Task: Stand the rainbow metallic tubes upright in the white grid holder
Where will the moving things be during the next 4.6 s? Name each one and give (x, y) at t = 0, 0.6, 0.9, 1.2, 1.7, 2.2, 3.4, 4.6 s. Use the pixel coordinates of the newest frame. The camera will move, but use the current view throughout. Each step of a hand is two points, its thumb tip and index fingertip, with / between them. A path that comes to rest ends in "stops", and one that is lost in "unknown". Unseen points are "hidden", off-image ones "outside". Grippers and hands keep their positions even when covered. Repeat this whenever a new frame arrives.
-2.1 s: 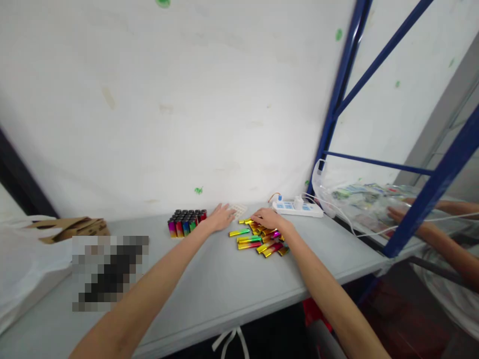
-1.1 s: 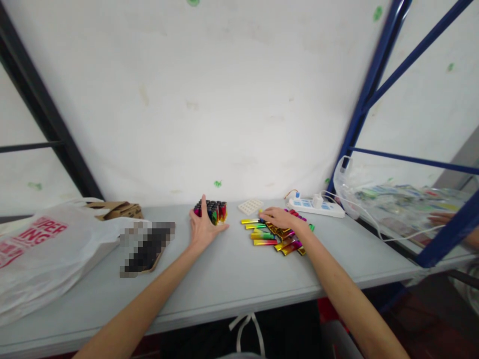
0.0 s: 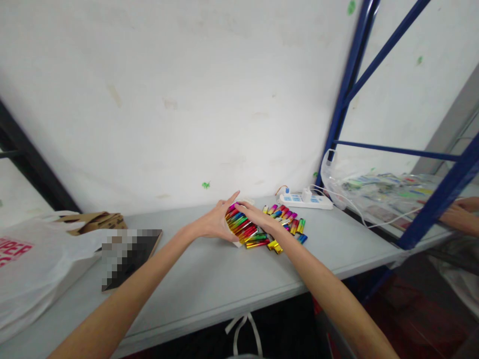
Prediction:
white grid holder: (233, 235) (233, 221) (238, 221) stops
bunch of rainbow metallic tubes: (239, 222) (247, 219) (252, 220) (252, 221) (253, 221) (253, 222) (255, 228) (253, 225)
left hand: (238, 239)/(237, 192) (244, 235)/(235, 203) (248, 235)/(241, 202) (248, 236)/(241, 204) (247, 236)/(241, 204) (248, 238)/(240, 205) stops
right hand: (234, 204)/(231, 205) (242, 204)/(239, 204) (242, 200)/(244, 204) (247, 203)/(245, 202) (256, 201)/(253, 208) (260, 200)/(260, 209) (244, 214)/(240, 215) (260, 205)/(258, 211)

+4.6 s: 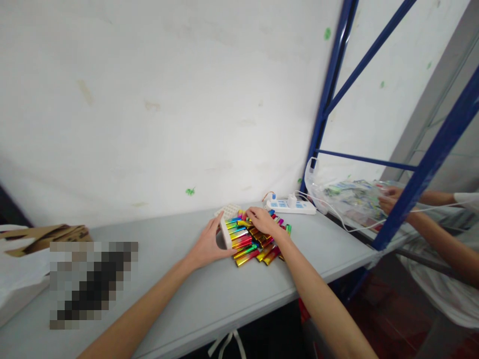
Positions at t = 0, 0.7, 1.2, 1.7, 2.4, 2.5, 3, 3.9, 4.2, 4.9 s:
white grid holder: (224, 232) (224, 232) (225, 233) (221, 234) (209, 237) (207, 236) (205, 234) (185, 222) stops
white grid holder: (231, 211) (231, 211) (231, 211) (231, 211) (231, 211) (231, 211) (231, 211) (231, 211) (230, 211) (207, 227)
bunch of rainbow metallic tubes: (241, 233) (242, 237) (241, 238) (243, 240) (255, 241) (255, 240) (256, 239) (261, 235) (262, 233) (263, 231)
left hand: (236, 250)/(226, 211) (235, 250)/(225, 211) (236, 251)/(225, 211) (231, 251)/(224, 214) (219, 252)/(217, 219) (217, 251)/(215, 220) (213, 249)/(212, 219) (219, 218)/(221, 212) (232, 214)/(226, 210) (207, 234)/(203, 224)
right hand: (248, 212)/(246, 218) (235, 228)/(230, 227) (237, 220)/(232, 217) (236, 231)/(230, 227) (230, 236)/(225, 232) (228, 235)/(224, 232) (225, 241)/(219, 234) (224, 272)/(218, 250) (228, 276)/(223, 259) (231, 230)/(230, 223)

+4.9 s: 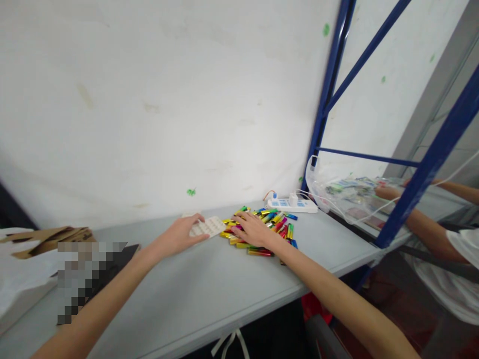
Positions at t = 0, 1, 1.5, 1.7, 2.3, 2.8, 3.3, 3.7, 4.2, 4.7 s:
white grid holder: (207, 227) (215, 250) (213, 252) (216, 254) (220, 249) stops
bunch of rainbow metallic tubes: (263, 230) (252, 239) stops
green-gold metallic tube: hidden (259, 196) (220, 217) (221, 211) (225, 219) (224, 218) (208, 231) (204, 236) stops
left hand: (208, 234)/(204, 224) (212, 264)/(215, 237) (208, 268)/(205, 247) (211, 269)/(207, 251) (216, 267)/(212, 244) (211, 266)/(208, 245) (210, 265)/(208, 244) (209, 266)/(207, 248) (207, 263)/(205, 248) (207, 262)/(202, 252)
right hand: (232, 230)/(231, 223) (258, 197)/(257, 189) (225, 205)/(224, 211) (221, 206)/(222, 215) (222, 215)/(228, 226) (221, 214)/(224, 223) (209, 230)/(216, 238) (203, 241)/(212, 240) (243, 211)/(241, 208) (243, 207)/(239, 205)

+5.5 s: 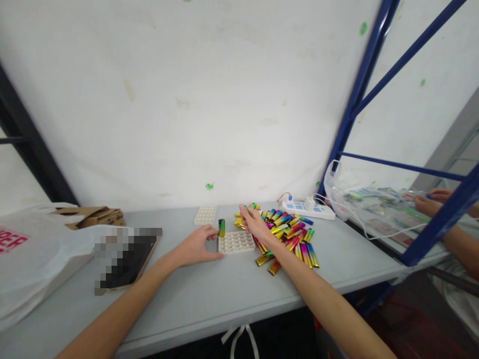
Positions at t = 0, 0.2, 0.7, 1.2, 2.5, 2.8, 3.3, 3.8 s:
green-gold metallic tube: (245, 211) (246, 216) (238, 218) (225, 234) stops
blue-gold metallic tube: hidden hidden hidden hidden (276, 206) (261, 204) (245, 215) (245, 218)
right hand: (239, 207)/(243, 220) (237, 213)/(245, 224) (231, 217)/(235, 226) (221, 232)/(228, 232) (273, 211)/(271, 201) (256, 206)/(259, 198) (236, 213)/(243, 224) (236, 216)/(243, 226)

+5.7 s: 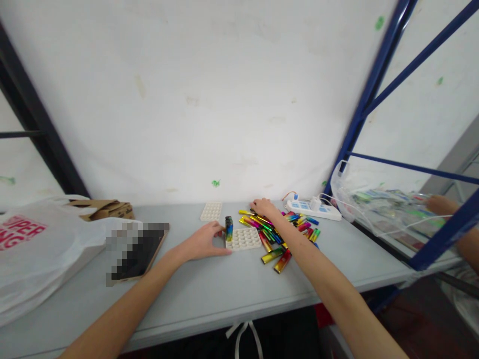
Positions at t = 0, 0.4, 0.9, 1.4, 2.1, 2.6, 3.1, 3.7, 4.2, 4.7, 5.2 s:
green-gold metallic tube: hidden (264, 204) (261, 193) (253, 205) (253, 215) (245, 228) (232, 237) stops
magenta-gold metallic tube: hidden hidden hidden hidden hidden hidden hidden hidden (256, 209) (252, 200) (251, 214)
right hand: (252, 204)/(254, 204) (263, 208)/(260, 202) (257, 196)/(259, 193) (244, 205)/(242, 207) (241, 213)/(247, 223) (234, 223)/(241, 228) (225, 238)/(234, 239) (262, 211)/(255, 204) (260, 213)/(254, 213) (251, 195)/(249, 198) (248, 202)/(253, 220)

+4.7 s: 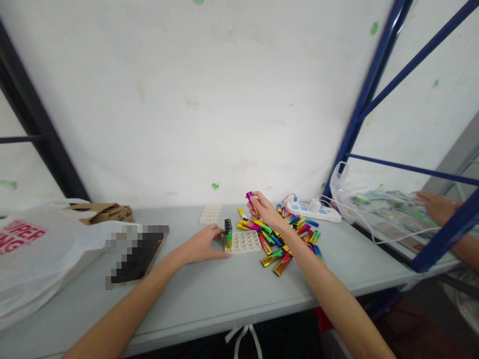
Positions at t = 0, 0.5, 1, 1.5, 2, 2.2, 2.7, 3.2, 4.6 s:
magenta-gold metallic tube: (251, 202) (251, 216) (248, 219) (241, 235) (231, 242) (230, 243) (228, 241) (229, 242) (218, 242)
right hand: (250, 198)/(249, 201) (248, 204)/(252, 223) (247, 206)/(246, 225) (228, 231)/(238, 234) (226, 239)/(236, 236) (225, 242)/(234, 237) (220, 246)/(230, 238) (253, 212)/(250, 209) (248, 199)/(246, 216)

